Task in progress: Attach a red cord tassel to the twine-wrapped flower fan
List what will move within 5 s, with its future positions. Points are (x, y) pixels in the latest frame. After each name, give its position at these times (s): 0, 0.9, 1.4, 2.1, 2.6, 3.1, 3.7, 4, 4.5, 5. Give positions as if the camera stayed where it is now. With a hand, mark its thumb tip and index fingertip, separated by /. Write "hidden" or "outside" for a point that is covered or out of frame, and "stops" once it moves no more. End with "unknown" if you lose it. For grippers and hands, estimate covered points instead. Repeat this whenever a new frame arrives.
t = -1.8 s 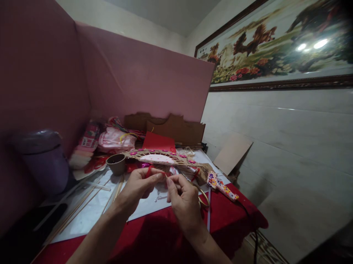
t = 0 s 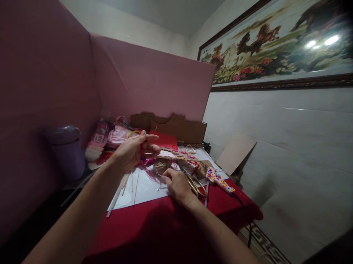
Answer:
red cord tassel with purple bead: (147, 166) (160, 177) (161, 180) (161, 176) (165, 176) (163, 175) (162, 176) (163, 177) (167, 172) (168, 171)
left hand: (147, 133)/(158, 138) (167, 151)/(176, 154) (165, 149)/(173, 154) (166, 152)/(175, 158) (170, 166)/(172, 167) (170, 167)/(169, 169) (168, 168)/(169, 168) (169, 169)/(170, 170) stops
right hand: (164, 177)/(162, 179) (160, 168)/(159, 167) (159, 172)/(162, 177) (164, 159)/(166, 165) (168, 153)/(171, 158) (168, 153)/(171, 160) (167, 156)/(169, 162) (169, 156)/(172, 160) (174, 150)/(176, 151) (172, 149)/(174, 151)

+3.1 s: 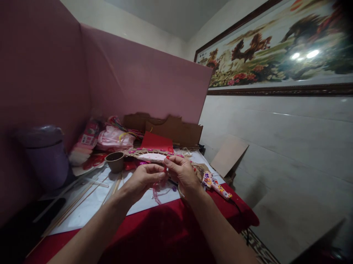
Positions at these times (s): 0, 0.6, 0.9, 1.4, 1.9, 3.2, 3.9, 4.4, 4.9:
red cord tassel with purple bead: (159, 183) (158, 184) (159, 185) (164, 179) (164, 178) (155, 191) (159, 185) (156, 190) (158, 194)
left hand: (167, 175)/(166, 176) (165, 175)/(166, 175) (165, 177)/(166, 177) (163, 175)/(169, 179) (165, 175)/(167, 180) (164, 175)/(165, 178) (162, 173)/(160, 179) (162, 172)/(161, 173) (159, 175)/(161, 169)
right hand: (165, 159)/(168, 166) (164, 162)/(165, 168) (166, 161)/(168, 165) (172, 155)/(174, 156) (169, 154)/(171, 156) (158, 163)/(160, 168) (180, 146)/(170, 157) (190, 146)/(172, 154) (181, 156)/(163, 157)

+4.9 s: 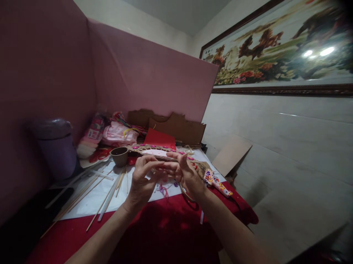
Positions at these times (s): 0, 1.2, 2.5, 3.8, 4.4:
left hand: (162, 170)/(165, 164) (155, 163)/(151, 173) (161, 168)/(157, 178) (154, 185)/(157, 186) (154, 188)/(157, 192)
right hand: (185, 152)/(166, 153) (156, 170)/(156, 172) (162, 174)/(161, 176) (163, 171)/(164, 174) (163, 171)/(165, 174)

